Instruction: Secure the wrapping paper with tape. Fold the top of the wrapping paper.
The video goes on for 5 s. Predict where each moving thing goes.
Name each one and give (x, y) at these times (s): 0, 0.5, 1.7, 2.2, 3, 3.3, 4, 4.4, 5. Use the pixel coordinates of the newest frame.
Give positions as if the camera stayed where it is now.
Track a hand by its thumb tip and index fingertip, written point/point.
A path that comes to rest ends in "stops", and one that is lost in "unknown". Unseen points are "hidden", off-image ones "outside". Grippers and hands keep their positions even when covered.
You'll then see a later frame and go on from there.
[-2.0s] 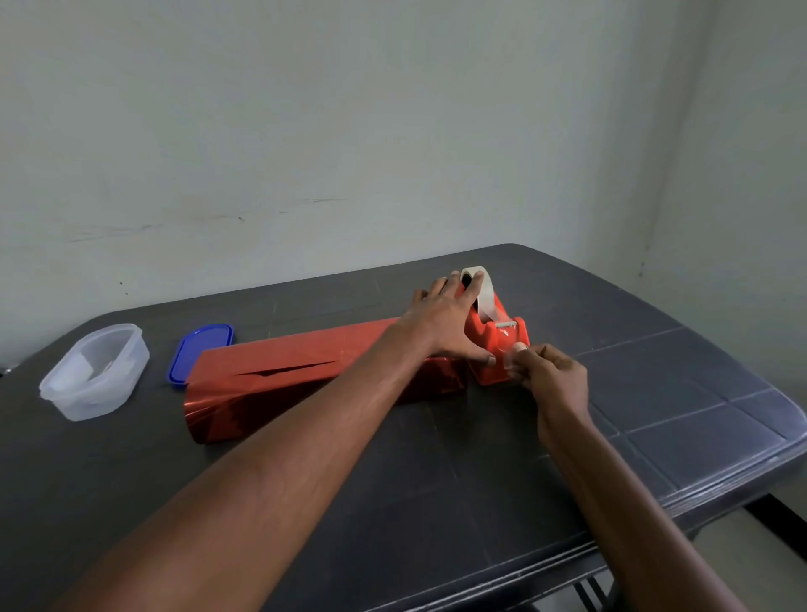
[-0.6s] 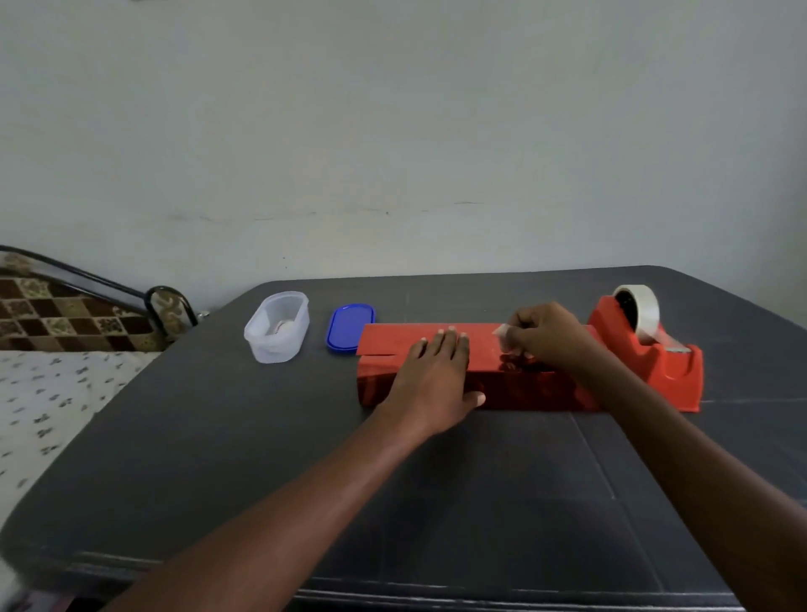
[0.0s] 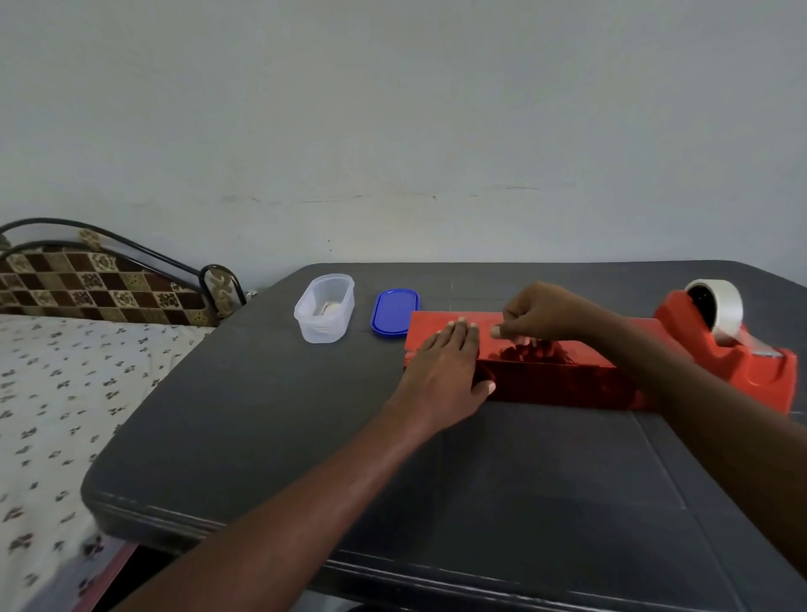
box wrapped in red foil paper: (536, 357) (536, 357) (536, 357) (536, 357) (526, 380) (540, 284) (530, 291) (538, 291) (541, 296)
left hand: (493, 376)/(474, 316) (491, 380)/(475, 318) (504, 388)/(513, 335) (502, 349)/(493, 332) (528, 324)/(504, 337) (527, 244)/(503, 224) (497, 324)/(494, 270) (603, 209)/(575, 168) (611, 205)/(586, 212)
right hand: (493, 332)/(521, 340) (489, 340)/(538, 339) (548, 385)/(537, 337) (546, 382)/(543, 333) (565, 339)/(588, 362) (574, 247)/(593, 230) (569, 311)/(556, 262) (571, 307)/(557, 265) (571, 286)/(563, 245)

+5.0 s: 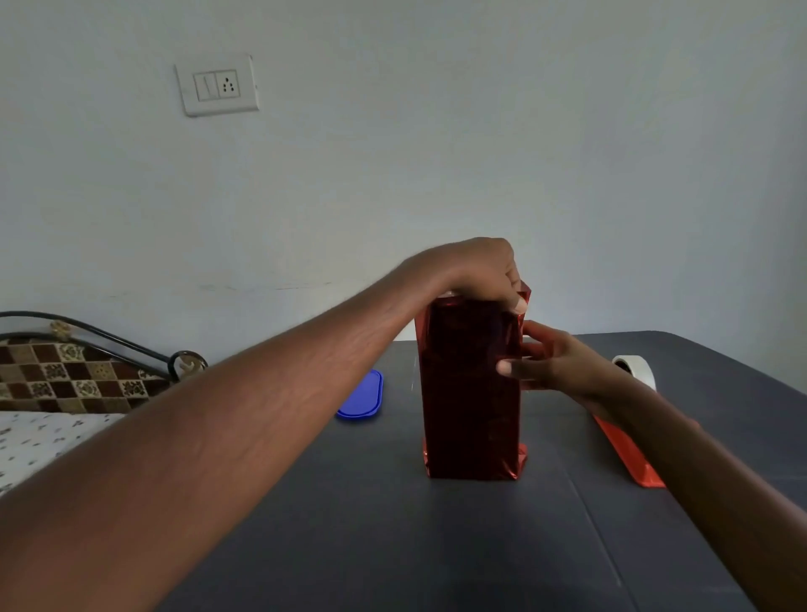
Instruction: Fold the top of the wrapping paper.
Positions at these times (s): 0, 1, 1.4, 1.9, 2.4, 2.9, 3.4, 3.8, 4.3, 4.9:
box wrapped in red foil paper: (472, 381) (479, 383) (476, 385) (472, 389) (472, 393) (472, 393) (475, 392) (475, 392) (474, 392) (483, 396)
left hand: (519, 303)/(501, 309) (389, 304)/(394, 304) (430, 328)/(429, 327) (441, 329)/(445, 322) (450, 330)/(456, 318) (452, 330)/(458, 316) (467, 335)/(465, 323) (472, 343)/(466, 327) (459, 339)/(463, 324) (473, 339)/(478, 321)
right hand: (497, 371)/(492, 333) (510, 378)/(498, 334) (509, 377)/(494, 335) (484, 333)/(503, 238) (496, 355)/(478, 334) (500, 379)/(488, 362) (503, 383)/(493, 365) (508, 387)/(492, 368) (587, 363)/(571, 364) (683, 416)/(687, 412)

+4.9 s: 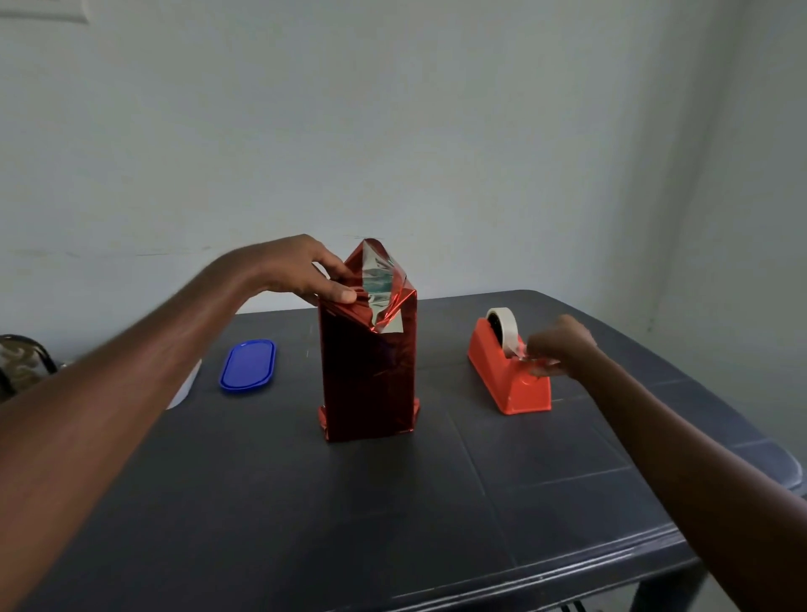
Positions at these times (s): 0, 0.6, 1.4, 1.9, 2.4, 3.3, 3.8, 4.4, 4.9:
box wrapped in red foil paper: (368, 350) (368, 350) (368, 349) (366, 351) (369, 350) (367, 349) (369, 349) (407, 346) (414, 346)
piece of clear tape: hidden (527, 349) (498, 324) (361, 251) (361, 262) hidden hidden hidden hidden
left hand: (356, 294)/(363, 278) (355, 293)/(361, 278) (354, 294)/(361, 277) (354, 295)/(358, 277) (353, 293)/(356, 278) (351, 295)/(354, 278) (353, 296)/(358, 276) (393, 294)/(393, 275) (406, 297)/(398, 281)
right hand: (536, 354)/(538, 350) (536, 360)/(538, 368) (487, 325)/(487, 328) (374, 259)/(374, 261) (363, 268)/(373, 266) (354, 229)/(380, 227) (379, 280)/(383, 282) (418, 264)/(428, 269) (420, 269)/(433, 286)

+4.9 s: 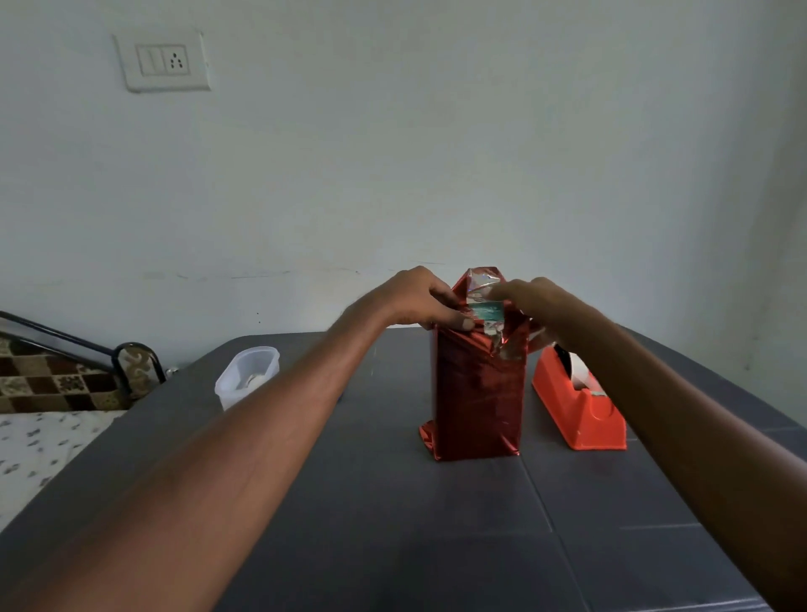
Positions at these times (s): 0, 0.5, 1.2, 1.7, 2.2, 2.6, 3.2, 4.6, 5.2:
box wrapped in red foil paper: (479, 372) (460, 372) (470, 372) (467, 376) (468, 375) (469, 373) (467, 377) stops
left hand: (473, 324)/(464, 309) (452, 287)/(438, 301) (449, 295)/(453, 285) (455, 304)/(453, 285) (459, 295)/(454, 281) (452, 271)/(452, 265) (435, 305)/(435, 306) (462, 317)/(463, 305) (463, 318)/(464, 303)
right hand: (487, 297)/(498, 314) (505, 304)/(482, 297) (482, 341)/(484, 316) (506, 336)/(497, 319) (505, 336)/(497, 319) (508, 312)/(500, 322) (498, 291)/(508, 325) (486, 325)/(482, 319) (495, 319)/(460, 304)

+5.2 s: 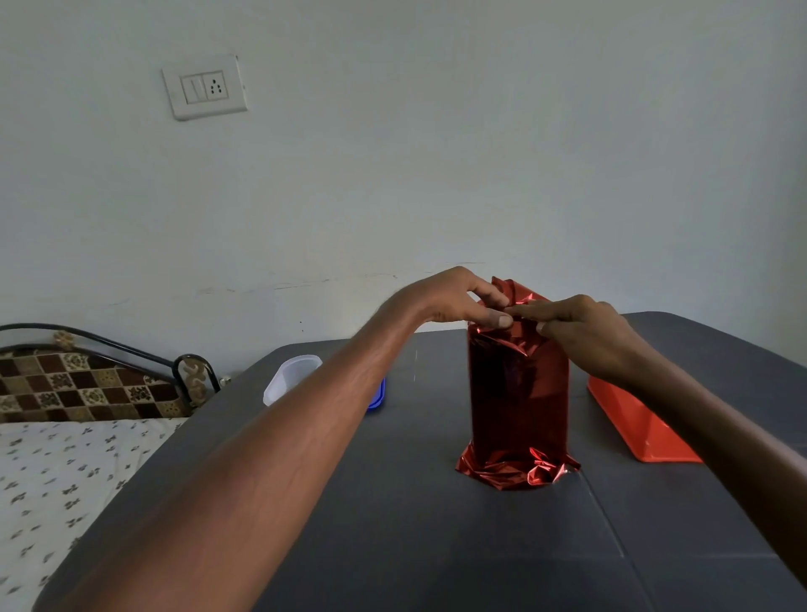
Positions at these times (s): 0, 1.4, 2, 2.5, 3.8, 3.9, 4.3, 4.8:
piece of clear tape: hidden hidden hidden (665, 374) (630, 339) (606, 316) (514, 293) (507, 311)
right hand: (545, 322)/(506, 307) (649, 357)/(648, 371) (662, 397)/(673, 395) (673, 380)/(676, 387) (636, 335)/(634, 357) (603, 312)/(608, 336) (511, 296)/(532, 305) (507, 307)/(563, 302)

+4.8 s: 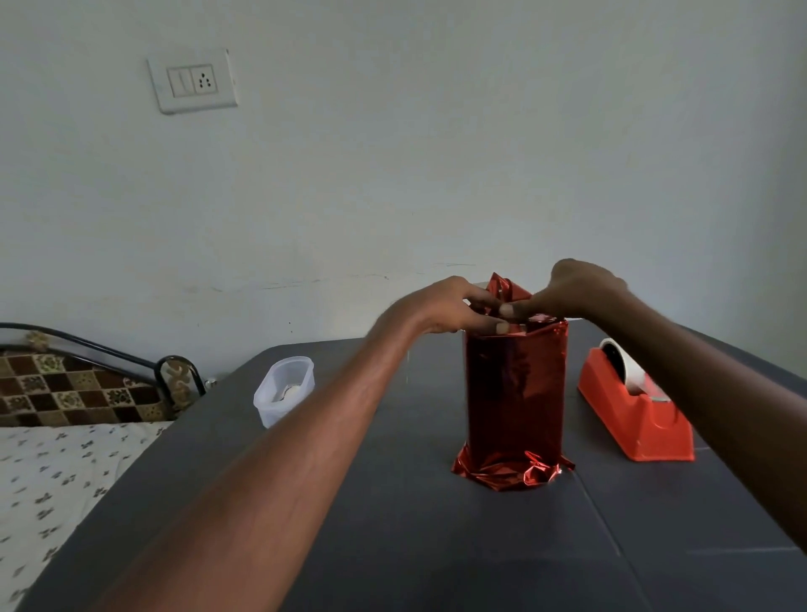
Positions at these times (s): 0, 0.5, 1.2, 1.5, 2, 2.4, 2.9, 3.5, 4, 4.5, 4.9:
box wrapped in red foil paper: (514, 390) (514, 391) (514, 390) (507, 388) (497, 398) (506, 390) (504, 387) stops
left hand: (508, 325)/(508, 305) (507, 325)/(507, 303) (504, 302)/(496, 291) (491, 303)/(471, 292) (468, 298)/(451, 282) (461, 272)/(463, 273) (508, 297)/(508, 292) (523, 287)/(502, 273) (499, 294)/(496, 286) (508, 300)/(502, 270) (487, 300)/(481, 295)
right hand: (504, 308)/(559, 303) (496, 313)/(515, 324) (520, 312)/(521, 323) (528, 306)/(517, 315) (504, 312)/(494, 312) (509, 339)/(512, 328) (535, 338)/(519, 314) (535, 336)/(520, 321) (534, 323)/(524, 335) stops

